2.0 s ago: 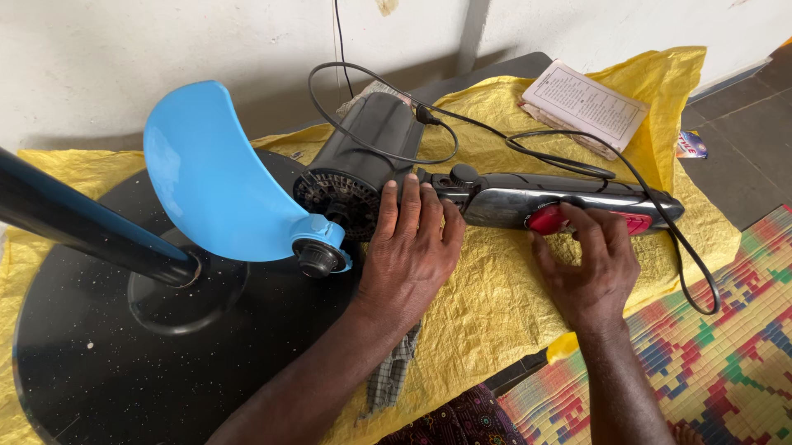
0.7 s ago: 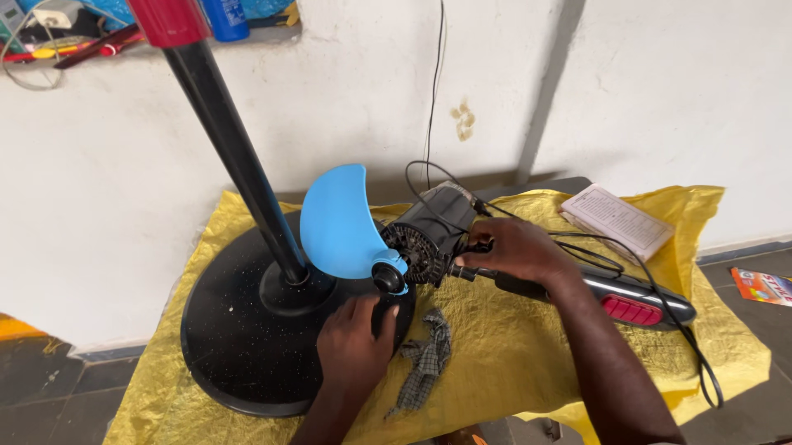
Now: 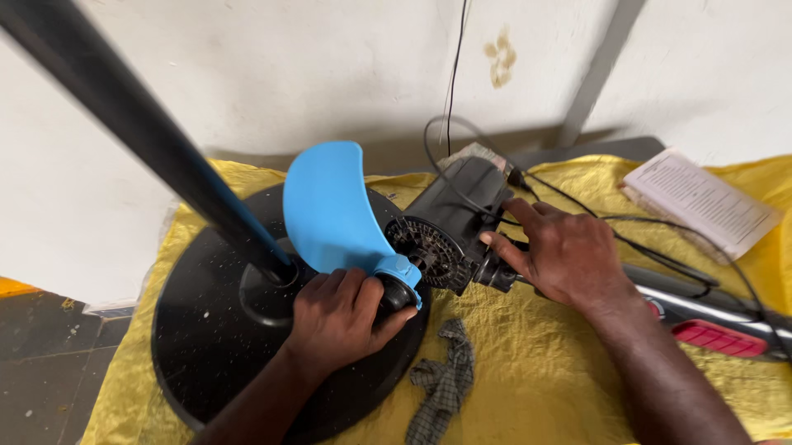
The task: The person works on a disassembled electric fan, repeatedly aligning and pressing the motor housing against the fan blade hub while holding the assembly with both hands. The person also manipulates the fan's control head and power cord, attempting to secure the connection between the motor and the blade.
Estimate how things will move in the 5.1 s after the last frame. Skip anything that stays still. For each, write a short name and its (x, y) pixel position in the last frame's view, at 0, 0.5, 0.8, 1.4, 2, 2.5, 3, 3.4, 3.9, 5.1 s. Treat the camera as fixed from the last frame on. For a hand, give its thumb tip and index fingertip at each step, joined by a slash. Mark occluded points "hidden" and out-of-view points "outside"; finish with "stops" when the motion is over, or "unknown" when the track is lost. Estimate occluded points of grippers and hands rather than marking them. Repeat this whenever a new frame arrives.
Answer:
blue fan blade with black hub cap: (337, 220) (328, 217) (330, 213) (325, 208) (320, 204) (322, 210) (319, 209) (329, 215) (328, 205) (411, 189)
black fan motor with control head: (489, 235) (470, 216) (472, 214) (467, 214) (462, 213) (454, 205) (452, 204) (446, 205) (457, 204) (543, 248)
left hand: (413, 310)/(369, 298) (407, 305)/(368, 295) (406, 305)/(371, 281) (402, 301)/(364, 292) (402, 302)/(366, 285) (402, 298)/(367, 276) (403, 297)/(368, 268) (401, 293)/(370, 264) (405, 287)/(372, 269) (394, 302)/(377, 283)
right hand: (487, 244)/(505, 200) (455, 254)/(473, 208) (435, 270)/(455, 209) (437, 262)/(452, 208) (432, 264)/(451, 209) (436, 258)/(453, 204) (435, 253)/(458, 201) (441, 258)/(453, 201) (433, 248)/(459, 193) (443, 264)/(460, 211)

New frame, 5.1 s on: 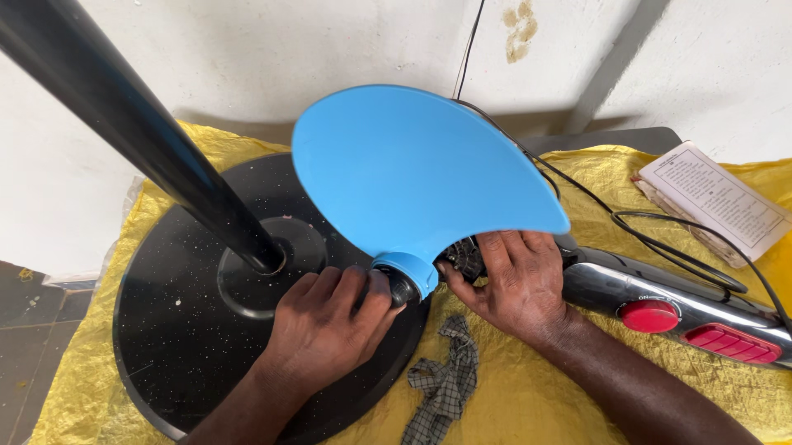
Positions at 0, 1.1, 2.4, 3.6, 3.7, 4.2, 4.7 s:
blue fan blade with black hub cap: (415, 179) (515, 316) (490, 248) (404, 179) (478, 225) (522, 315) (459, 208)
black fan motor with control head: (563, 253) (517, 219) (678, 301) (518, 241) (654, 291) (494, 219) (650, 292)
right hand: (447, 266)/(471, 208) (448, 260)/(468, 201) (511, 224)/(509, 199) (507, 226)/(529, 195) (506, 240)/(529, 219) (502, 228)/(510, 192) (537, 250)/(550, 230)

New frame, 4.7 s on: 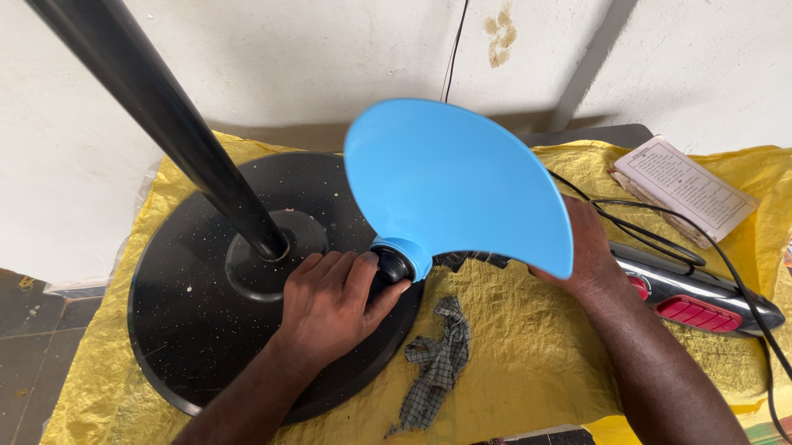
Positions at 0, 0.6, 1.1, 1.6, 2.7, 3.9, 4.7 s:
blue fan blade with black hub cap: (445, 192) (328, 187) (327, 187) (325, 186) (326, 180) (328, 184) (328, 189)
black fan motor with control head: (625, 266) (476, 208) (477, 208) (478, 208) (487, 198) stops
grey checked cloth rag: (437, 362) (437, 362) (437, 362) (437, 362) (437, 362) (437, 362) (398, 330)
left hand: (402, 285)/(370, 268) (400, 276)/(360, 288) (403, 287)/(368, 265) (401, 287)/(364, 279) (404, 282)/(364, 273) (437, 336)/(382, 321) (397, 283)/(388, 268)
right hand: (522, 232)/(534, 213) (484, 205)/(496, 176) (485, 206)/(497, 177) (486, 207)/(497, 180) (405, 291)/(391, 221) stops

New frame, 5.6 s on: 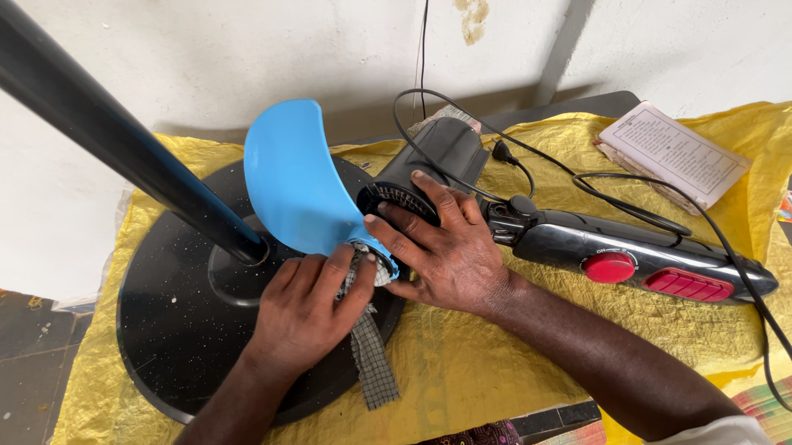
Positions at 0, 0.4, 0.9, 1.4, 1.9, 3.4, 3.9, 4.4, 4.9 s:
blue fan blade with black hub cap: (297, 185) (298, 185) (304, 183) (304, 185) (305, 183) (307, 176) (305, 178) (312, 167) (310, 167)
grey checked cloth rag: (369, 324) (370, 324) (377, 324) (383, 326) (384, 326) (392, 320) stops
left hand: (359, 278)/(359, 261) (373, 288)/(354, 252) (383, 284)/(346, 259) (388, 281)/(345, 266) (389, 282)/(345, 268) (390, 276)/(354, 255) (388, 279)/(352, 257) stops
right hand: (380, 284)/(368, 218) (378, 288)/(368, 219) (377, 287)/(370, 220) (379, 288)/(374, 223) (385, 289)/(379, 207) (395, 285)/(378, 220) (396, 285)/(371, 221) (390, 281)/(382, 223) (390, 284)/(380, 222)

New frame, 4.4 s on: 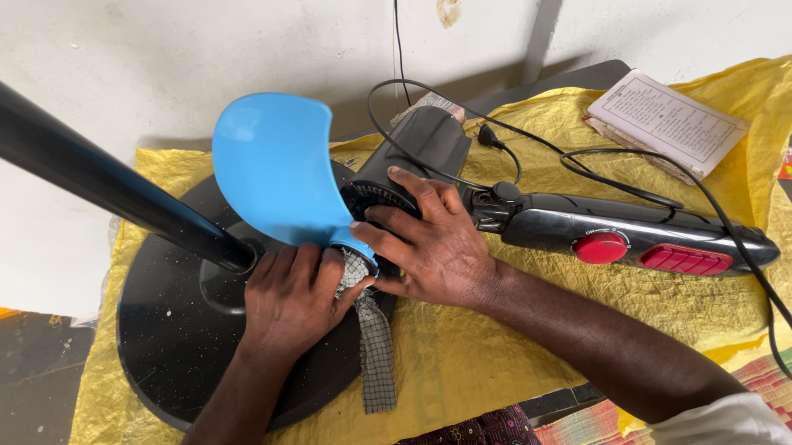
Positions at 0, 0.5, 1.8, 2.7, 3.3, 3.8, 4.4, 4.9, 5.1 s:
blue fan blade with black hub cap: (281, 176) (279, 176) (273, 189) (269, 189) (266, 191) (267, 191) (272, 193) (272, 192) (265, 189)
black fan motor with control head: (454, 176) (456, 175) (452, 177) (432, 182) (427, 184) (425, 186) (423, 183) (428, 182) (430, 180)
grey checked cloth rag: (372, 323) (374, 322) (374, 325) (348, 310) (360, 307) (366, 321) (413, 362) (415, 354) (415, 354)
left hand: (366, 280)/(330, 260) (370, 277)/(328, 264) (368, 284)/(324, 278) (308, 266)/(285, 256) (332, 268)/(315, 260) (310, 280)/(308, 276) (388, 337)/(385, 327) (393, 377)/(366, 352) (342, 292)/(321, 284)
right hand: (372, 283)/(354, 226) (372, 286)/(352, 226) (369, 288)/(358, 208) (369, 285)/(345, 221) stops

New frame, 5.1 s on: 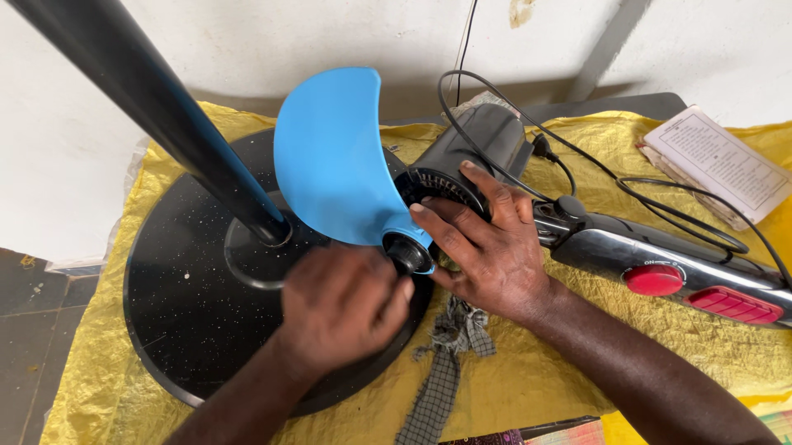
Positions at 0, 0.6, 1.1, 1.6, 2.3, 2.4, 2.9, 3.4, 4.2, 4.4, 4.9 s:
blue fan blade with black hub cap: (334, 163) (337, 162) (341, 166) (340, 167) (340, 166) (339, 165) (334, 167) (320, 154) (318, 151) (324, 151) (323, 145)
black fan motor with control head: (507, 180) (527, 176) (520, 182) (517, 184) (517, 188) (515, 192) (499, 192) (487, 186) (483, 178) stops
left hand: (404, 285)/(384, 272) (414, 274)/(395, 245) (415, 272)/(393, 246) (414, 273)/(386, 247) (415, 272)/(384, 259) (415, 273)/(383, 256) (410, 276)/(381, 256) (423, 288)/(429, 244) (415, 276)/(427, 249) (404, 274)/(422, 247) (412, 275)/(420, 249)
right hand: (429, 267)/(416, 209) (478, 227)/(468, 179) (506, 184)/(523, 135) (496, 190)/(509, 152) (461, 242)/(495, 163) (462, 249)/(495, 167) (473, 239)/(498, 182) (460, 240)/(490, 182) stops

